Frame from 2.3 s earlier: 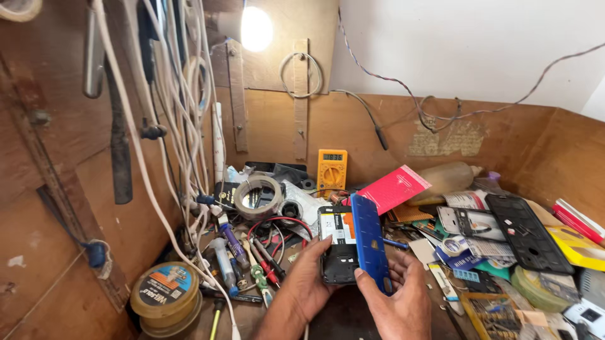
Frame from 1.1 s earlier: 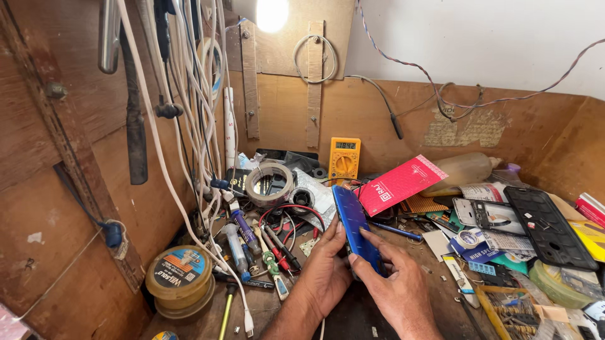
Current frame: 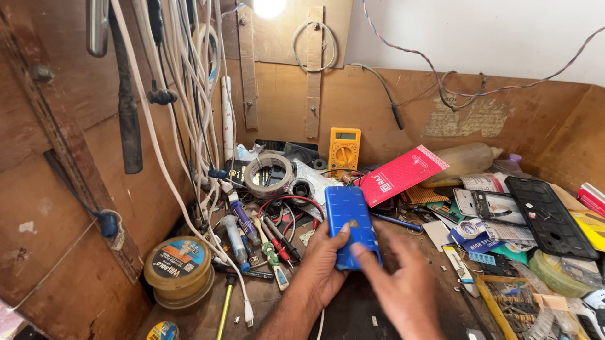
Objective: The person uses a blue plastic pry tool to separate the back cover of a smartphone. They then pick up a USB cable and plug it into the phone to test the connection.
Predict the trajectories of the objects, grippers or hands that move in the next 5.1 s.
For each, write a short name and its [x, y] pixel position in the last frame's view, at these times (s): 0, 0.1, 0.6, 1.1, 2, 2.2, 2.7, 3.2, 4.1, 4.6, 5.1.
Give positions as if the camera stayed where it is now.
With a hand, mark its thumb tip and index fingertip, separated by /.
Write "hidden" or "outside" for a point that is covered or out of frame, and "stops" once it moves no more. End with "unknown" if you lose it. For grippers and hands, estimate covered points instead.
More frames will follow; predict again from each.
black smartphone: hidden hidden hidden hidden hidden hidden hidden [378, 257] [364, 226] [368, 226] [369, 229]
blue phone back cover: [352, 227] [351, 226] [360, 227] [360, 232] [360, 250] [366, 251] [375, 249] [385, 264] [370, 220] stops
left hand: [347, 222]/[352, 213] [346, 225]/[352, 215] [358, 235]/[362, 223] [364, 238]/[358, 222] [331, 212]/[331, 196] [333, 207]/[334, 189] [330, 207]/[340, 199] [368, 239]/[400, 257] [372, 225]/[373, 221] [377, 224]/[374, 223] [372, 218]/[371, 220]
right hand: [358, 251]/[376, 227] [381, 245]/[390, 230] [378, 257]/[380, 252] [399, 254]/[393, 257] [373, 262]/[380, 253] [377, 260]/[387, 250] [390, 261]/[401, 248] [411, 256]/[400, 233] [395, 255]/[386, 245] [400, 247]/[396, 243] [403, 256]/[398, 235]

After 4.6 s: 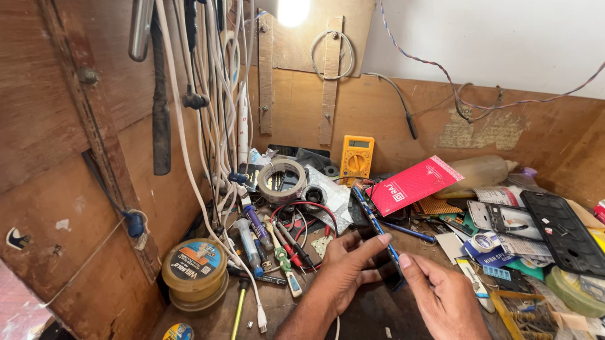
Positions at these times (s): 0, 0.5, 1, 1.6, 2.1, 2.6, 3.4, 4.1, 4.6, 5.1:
black smartphone: [375, 239] [376, 242] [394, 233] [404, 232] [406, 235] [407, 236] [412, 238] [406, 235] [411, 239] [410, 241]
blue phone back cover: [380, 234] [380, 234] [400, 221] [409, 230] [410, 232] [412, 233] [417, 237] [416, 234] [416, 237] [414, 240]
left hand: [384, 238]/[381, 236] [379, 231]/[378, 233] [399, 222]/[399, 221] [408, 236]/[406, 218] [411, 239]/[407, 217] [411, 238]/[409, 218] [415, 240]/[417, 223] [412, 242]/[400, 213] stops
right hand: [406, 261]/[402, 256] [409, 271]/[405, 250] [427, 258]/[427, 224] [430, 253]/[417, 254] [425, 255]/[417, 253] [425, 254]/[418, 249] [433, 255]/[427, 251] [427, 258]/[425, 241] [427, 259]/[426, 247] [426, 262]/[423, 253]

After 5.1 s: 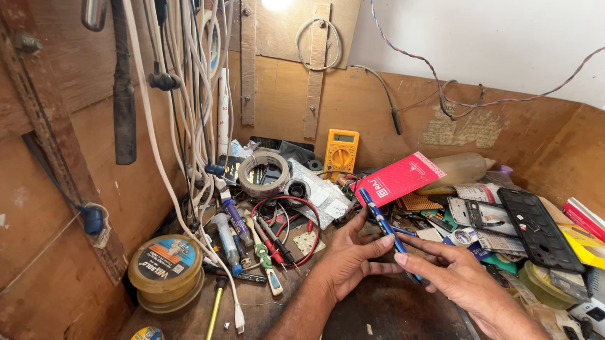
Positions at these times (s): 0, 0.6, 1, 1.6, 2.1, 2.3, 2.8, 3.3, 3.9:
black smartphone: [386, 234] [383, 237] [385, 236] [400, 254] [392, 254] [389, 251] [390, 247] [383, 250] [384, 248]
blue phone back cover: [390, 233] [387, 236] [394, 232] [405, 241] [396, 241] [395, 238] [403, 231] [394, 232] [397, 231]
left hand: [389, 238]/[373, 206] [387, 240]/[368, 207] [394, 238]/[354, 204] [371, 227]/[370, 217] [369, 230]/[368, 221] [368, 231]/[368, 221] [351, 206]/[363, 210] [345, 206]/[353, 210] [345, 206]/[353, 210]
right hand: [401, 256]/[399, 247] [398, 262]/[391, 247] [399, 255]/[404, 239] [415, 265]/[417, 250] [395, 249]/[402, 240] [397, 254]/[403, 240] [408, 244]/[408, 227] [402, 248]/[402, 230] [402, 248]/[402, 228]

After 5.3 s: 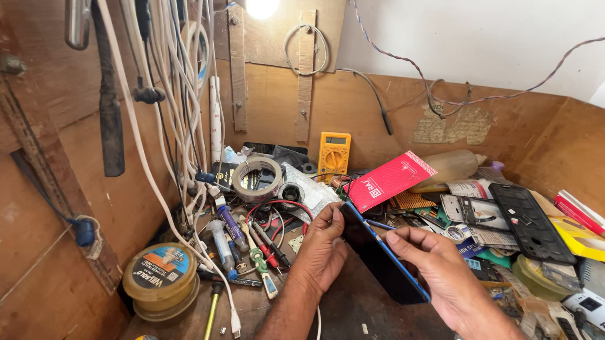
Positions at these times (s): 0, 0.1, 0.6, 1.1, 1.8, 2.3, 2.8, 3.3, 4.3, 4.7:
blue phone back cover: [389, 251] [389, 252] [388, 254] [388, 250] [382, 241] [377, 233] [387, 245] [388, 250] [389, 247] [360, 214]
right hand: [394, 237]/[384, 241] [392, 236]/[383, 241] [385, 237]/[376, 245] [388, 236]/[388, 236] [382, 227]/[389, 236] [379, 230]/[384, 233] [380, 225]/[376, 233] [390, 229]/[382, 237] [402, 235]/[397, 231] [370, 224]/[372, 217]

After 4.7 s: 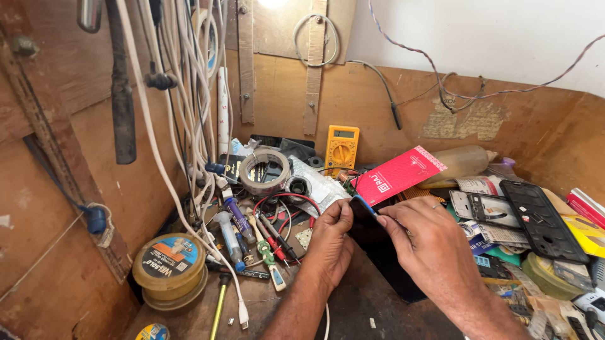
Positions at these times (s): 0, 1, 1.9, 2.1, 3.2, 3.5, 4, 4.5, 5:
blue phone back cover: [372, 212] [400, 242] [395, 236] [399, 242] [399, 243] [396, 240] [384, 224] [391, 231] [401, 242]
right hand: [384, 222]/[386, 215] [387, 206]/[383, 205] [378, 208]/[380, 212] [383, 208]/[375, 216] [420, 250]/[424, 235] [416, 257]/[417, 242] [397, 249]/[392, 228] [403, 243]/[403, 224] [401, 229]/[391, 231]

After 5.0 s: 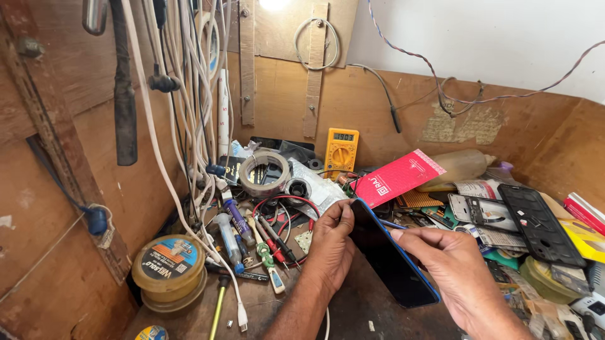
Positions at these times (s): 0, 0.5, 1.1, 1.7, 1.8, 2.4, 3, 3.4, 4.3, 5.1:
black smartphone: [390, 257] [388, 256] [383, 252] [376, 254] [371, 250] [373, 247] [376, 249] [377, 250] [375, 248] [365, 243]
blue phone back cover: [400, 249] [397, 248] [390, 235] [386, 235] [381, 231] [384, 242] [389, 244] [389, 245] [387, 242] [363, 211]
left hand: [350, 205]/[360, 202] [349, 205]/[359, 201] [350, 203]/[359, 202] [362, 214]/[364, 206] [360, 214]/[362, 206] [348, 198]/[357, 195] [358, 198]/[352, 192] [359, 196]/[354, 193] [355, 197]/[352, 194] [348, 194]/[347, 194]
right hand: [401, 236]/[390, 239] [397, 234]/[388, 239] [395, 248]/[399, 238] [381, 242]/[388, 230] [379, 247]/[387, 231] [390, 252]/[393, 240] [390, 235]/[385, 234] [391, 234]/[389, 232] [386, 231]/[383, 232] [369, 227]/[367, 211]

